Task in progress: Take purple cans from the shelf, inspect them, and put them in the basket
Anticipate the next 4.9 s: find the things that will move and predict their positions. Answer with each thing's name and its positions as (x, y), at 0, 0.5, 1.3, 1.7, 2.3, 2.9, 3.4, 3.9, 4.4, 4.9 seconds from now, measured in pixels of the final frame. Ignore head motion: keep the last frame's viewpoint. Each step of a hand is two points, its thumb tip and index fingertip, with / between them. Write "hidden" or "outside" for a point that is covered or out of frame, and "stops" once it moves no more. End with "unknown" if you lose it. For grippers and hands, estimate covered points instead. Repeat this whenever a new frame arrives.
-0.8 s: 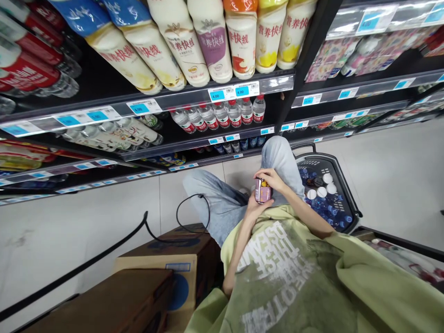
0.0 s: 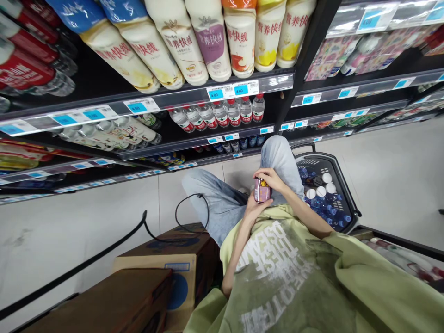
left hand: (273, 200)/(263, 190) (272, 199)/(258, 187) (250, 188)/(265, 192) (254, 188)/(258, 186) (267, 196)/(255, 187) (265, 194)/(260, 189) (261, 191)/(264, 187) (267, 195)/(262, 185) (271, 197)/(257, 189) (258, 189)/(254, 188)
right hand: (256, 175)/(253, 179) (256, 175)/(253, 179) (258, 170)/(256, 176) (258, 173)/(258, 176) (257, 173)/(257, 176) (259, 171)/(258, 176) (261, 168)/(260, 174) (260, 168)/(260, 174) (260, 168)/(260, 174) (252, 178)/(254, 177)

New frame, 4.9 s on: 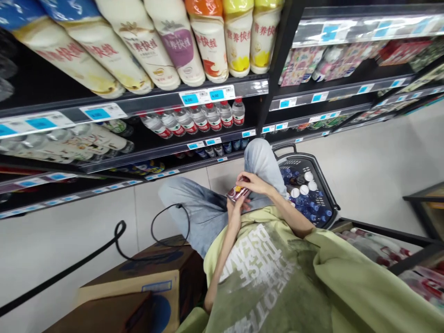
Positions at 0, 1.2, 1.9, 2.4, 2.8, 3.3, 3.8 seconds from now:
maroon can: (239, 192) (297, 180) (286, 181) (283, 180) hidden hidden hidden
left hand: (243, 194)/(239, 193) (256, 197)/(255, 196) stops
right hand: (236, 183)/(238, 182) (294, 183)/(296, 175) (287, 186)/(286, 178) (285, 184)/(284, 178) (283, 183)/(284, 179) (280, 185)/(282, 179) (280, 185)/(282, 180)

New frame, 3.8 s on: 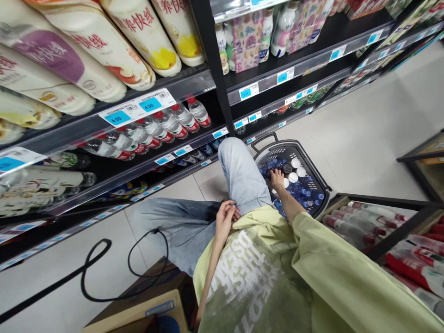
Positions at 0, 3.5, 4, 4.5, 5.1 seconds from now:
purple can: hidden outside outside (226, 197) (223, 204)
right hand: (268, 179)/(270, 172) outside outside (221, 183)/(219, 183) (212, 195)/(210, 193)

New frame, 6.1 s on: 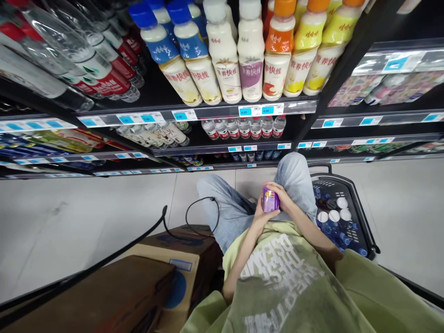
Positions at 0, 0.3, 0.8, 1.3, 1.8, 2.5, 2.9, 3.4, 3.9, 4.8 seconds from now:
left hand: (279, 211)/(267, 192) (271, 203)/(267, 192) (256, 191)/(257, 185) (266, 194)/(269, 192) (280, 209)/(270, 191) (280, 209)/(269, 190) (277, 205)/(267, 189) (275, 201)/(268, 189) (277, 206)/(266, 189) (280, 210)/(269, 190)
right hand: (266, 186)/(265, 186) (269, 186)/(266, 185) (274, 182)/(271, 183) (275, 180)/(273, 180) stops

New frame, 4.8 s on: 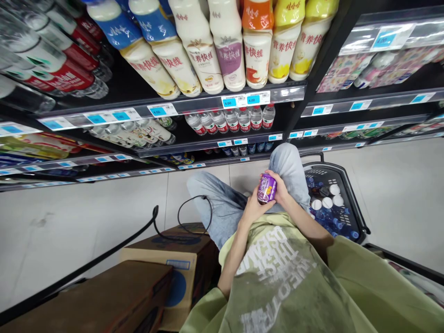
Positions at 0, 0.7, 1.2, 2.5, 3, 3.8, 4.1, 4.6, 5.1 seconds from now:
left hand: (273, 203)/(262, 183) (272, 202)/(262, 184) (272, 203)/(260, 184) (272, 201)/(261, 183) (272, 202)/(261, 184) (273, 201)/(261, 184) (271, 201)/(260, 184) (272, 202)/(266, 196) (273, 202)/(265, 196)

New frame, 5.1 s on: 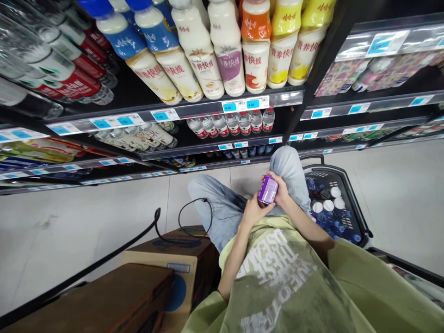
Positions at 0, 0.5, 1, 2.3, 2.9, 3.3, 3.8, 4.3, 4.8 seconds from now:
left hand: (274, 204)/(266, 199) (273, 204)/(264, 193) (272, 205)/(261, 187) (272, 205)/(260, 186) (273, 205)/(261, 185) (272, 204)/(259, 185) (270, 202)/(258, 184) (270, 204)/(259, 185) (270, 198)/(265, 188)

